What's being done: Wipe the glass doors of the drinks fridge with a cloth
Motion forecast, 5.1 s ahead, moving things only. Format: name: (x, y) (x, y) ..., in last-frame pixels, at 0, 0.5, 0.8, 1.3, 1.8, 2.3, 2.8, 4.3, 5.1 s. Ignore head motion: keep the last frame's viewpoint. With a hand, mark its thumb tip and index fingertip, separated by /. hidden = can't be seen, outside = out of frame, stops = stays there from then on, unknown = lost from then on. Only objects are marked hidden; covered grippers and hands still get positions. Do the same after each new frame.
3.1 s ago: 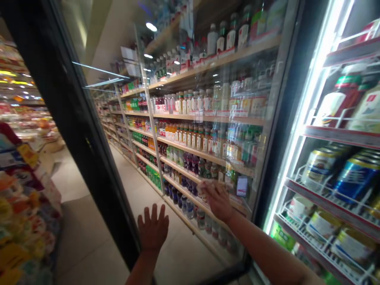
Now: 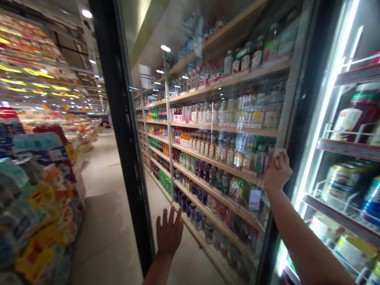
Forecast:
small whitish cloth: (279, 156) (219, 165) (257, 131) (171, 163) (155, 168) (181, 124) (175, 172) (235, 142) (253, 155)
right hand: (274, 158)/(278, 151) (228, 172)/(219, 163) (250, 137)/(250, 125) (179, 175)/(167, 168) (162, 179)/(153, 171) (186, 139)/(175, 126) (181, 183)/(170, 177) (239, 156)/(231, 145) (245, 165)/(248, 153)

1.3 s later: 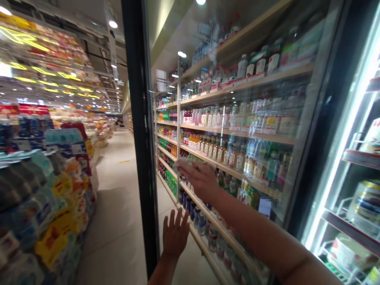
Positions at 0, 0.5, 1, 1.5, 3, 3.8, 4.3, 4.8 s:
small whitish cloth: (182, 165) (167, 168) (195, 126) (185, 174) (249, 147) (267, 162) (218, 180) (281, 152)
black-framed glass fridge door: (223, 146) (218, 142) (218, 140) (215, 141) (220, 145) (221, 145) (221, 143) (214, 139)
left hand: (188, 221)/(188, 212) (186, 218)/(188, 211) (185, 217)/(188, 210) (184, 215)/(187, 208) (184, 218)/(188, 212) (182, 221)/(187, 214) stops
right hand: (189, 177)/(179, 169) (173, 180)/(165, 171) (199, 141)/(189, 128) (191, 185)/(181, 179) (252, 161)/(244, 150) (259, 172)/(262, 159) (223, 192)/(212, 180) (275, 158)/(276, 146)

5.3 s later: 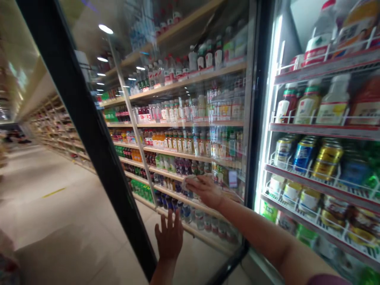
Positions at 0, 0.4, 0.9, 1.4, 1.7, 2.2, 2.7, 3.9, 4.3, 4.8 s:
small whitish cloth: (190, 184) (198, 174) (205, 162) (174, 177) (188, 153) (178, 156) (199, 133) (219, 102) (184, 150) (187, 154)
black-framed glass fridge door: (184, 136) (185, 137) (186, 139) (186, 139) (186, 139) (185, 140) (184, 139) (191, 132) (190, 132) (187, 133)
left hand: (177, 220)/(177, 211) (177, 219)/(177, 210) (177, 223)/(178, 213) (175, 223)/(177, 213) (175, 223)/(177, 213) (175, 221)/(177, 211) (175, 219)/(177, 211) (167, 166)/(163, 151) (172, 167)/(170, 155) (190, 161)/(199, 148)
right hand: (197, 190)/(186, 186) (202, 185)/(194, 175) (208, 174)/(200, 163) (184, 182)/(172, 178) (194, 162)/(185, 153) (185, 165)/(174, 159) (197, 148)/(193, 134) (216, 114)/(216, 99) (188, 164)/(181, 150) (211, 164)/(210, 151)

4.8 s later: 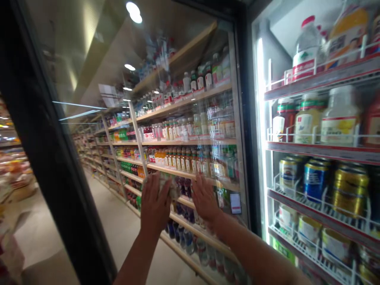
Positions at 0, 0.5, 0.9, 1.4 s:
small whitish cloth: (161, 185) (140, 167) (121, 155) (130, 147)
left hand: (168, 192)/(172, 180) (156, 175)/(157, 157) (140, 162)/(124, 144) (149, 152)/(137, 136)
right hand: (196, 194)/(193, 179) (195, 201)/(192, 187) stops

